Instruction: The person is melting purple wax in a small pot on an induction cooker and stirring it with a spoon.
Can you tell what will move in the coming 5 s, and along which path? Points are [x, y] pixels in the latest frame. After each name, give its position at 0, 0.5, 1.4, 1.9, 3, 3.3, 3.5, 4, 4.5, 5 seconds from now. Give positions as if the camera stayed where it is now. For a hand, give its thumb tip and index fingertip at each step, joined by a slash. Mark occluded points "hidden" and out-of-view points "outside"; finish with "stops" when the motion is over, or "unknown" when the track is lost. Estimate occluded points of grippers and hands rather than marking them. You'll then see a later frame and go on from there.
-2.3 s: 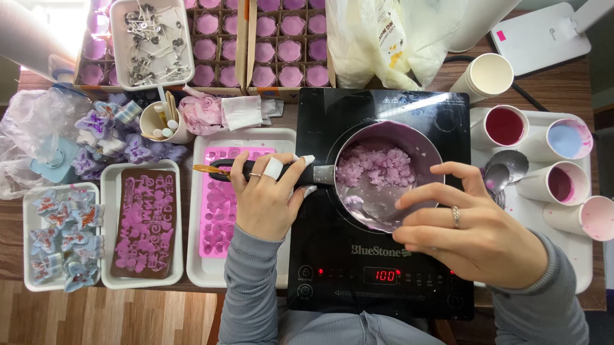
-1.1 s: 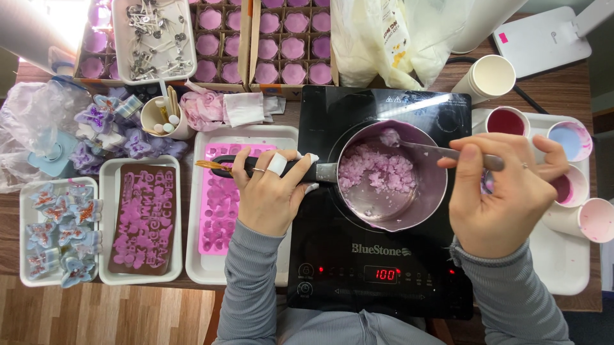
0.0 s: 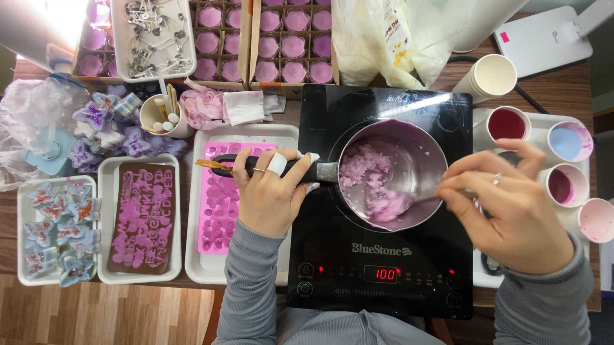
metal stirring spoon: [428, 197] [411, 166] [402, 168] [409, 206] [397, 187] [434, 189] [410, 206] [425, 172] [396, 194] [435, 186]
right hand: [443, 194]/[444, 193] [423, 170]/[423, 166] [417, 173]/[414, 170] [423, 210]/[418, 211] [412, 190]/[407, 187] [442, 187]/[444, 186] [422, 214]/[419, 212] [432, 175]/[434, 172] [410, 209]/[403, 204] [444, 185]/[447, 183]

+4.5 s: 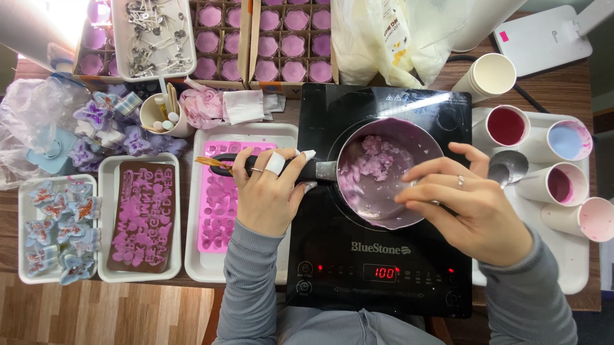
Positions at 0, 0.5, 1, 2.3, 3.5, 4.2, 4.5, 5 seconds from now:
metal stirring spoon: [395, 193] [434, 184] [389, 187] [422, 205] [405, 174] [393, 181] [429, 179] [391, 181]
right hand: [409, 207]/[402, 203] [443, 183]/[446, 181] [405, 201]/[398, 194] [435, 204]/[436, 203] [415, 180]/[412, 177] [407, 192]/[400, 188] [431, 179]/[436, 182] [406, 194]/[400, 191]

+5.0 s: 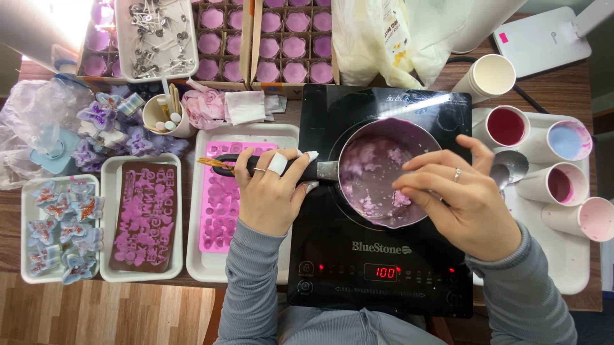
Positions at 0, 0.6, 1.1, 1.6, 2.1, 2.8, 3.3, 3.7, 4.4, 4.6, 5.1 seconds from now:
metal stirring spoon: [391, 180] [409, 206] [420, 184] [391, 183] [421, 200] [429, 184] [397, 173] [434, 185] [431, 189] [406, 203] [439, 157]
right hand: [406, 193]/[400, 190] [420, 207]/[419, 207] [425, 184]/[430, 183] [404, 193]/[400, 189] [426, 201]/[429, 202] [434, 182]/[438, 183] [407, 182]/[403, 178] [437, 183]/[441, 185] [437, 185]/[442, 187] [414, 209]/[412, 205] [436, 157]/[446, 161]

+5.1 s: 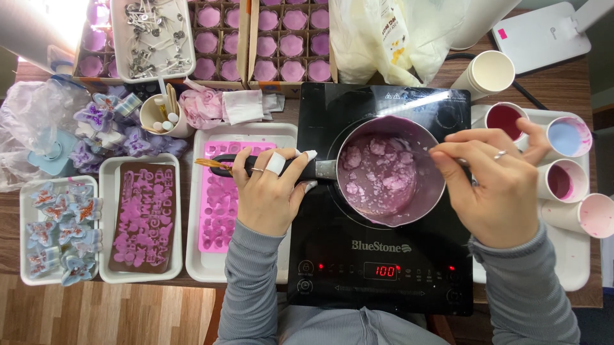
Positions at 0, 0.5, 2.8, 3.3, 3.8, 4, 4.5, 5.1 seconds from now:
metal stirring spoon: [436, 155] [409, 215] hidden [444, 136] [397, 177] [446, 153] [455, 140] [397, 171]
right hand: [433, 155]/[443, 159] [417, 223]/[413, 222] unknown

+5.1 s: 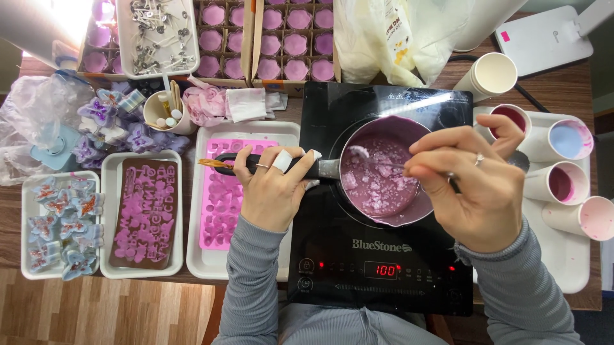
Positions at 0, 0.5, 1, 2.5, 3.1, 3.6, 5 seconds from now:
metal stirring spoon: [401, 167] [471, 139] [402, 159] [451, 134] [410, 171] [437, 128] [389, 176]
right hand: [410, 164]/[416, 167] [509, 143]/[501, 144] [406, 159]/[412, 161] [474, 118]/[471, 129] [423, 164]/[424, 170] [459, 111]/[458, 124] [403, 175]/[405, 175]

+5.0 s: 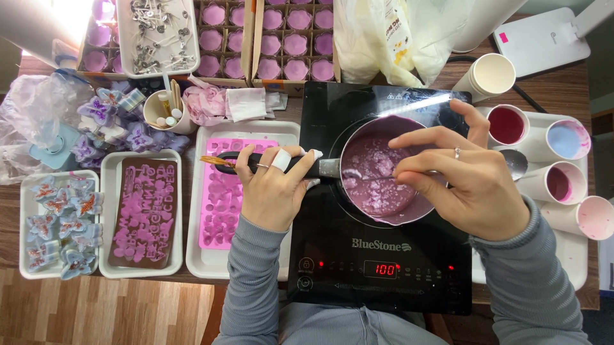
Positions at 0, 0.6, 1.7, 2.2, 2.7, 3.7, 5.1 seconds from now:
metal stirring spoon: [389, 177] [405, 140] [394, 205] [406, 151] [396, 188] [407, 148] [400, 186]
left hand: [308, 180]/[312, 154] [311, 179]/[313, 154] [308, 180]/[313, 154] [308, 180]/[312, 154] [311, 157]/[325, 131] [323, 130]/[344, 114] [320, 134]/[340, 117]
right hand: [403, 175]/[405, 175] [413, 128]/[417, 129] [397, 217]/[394, 211] [411, 158]/[412, 151] [409, 208]/[406, 196] [416, 157]/[416, 154] [412, 196]/[410, 190]

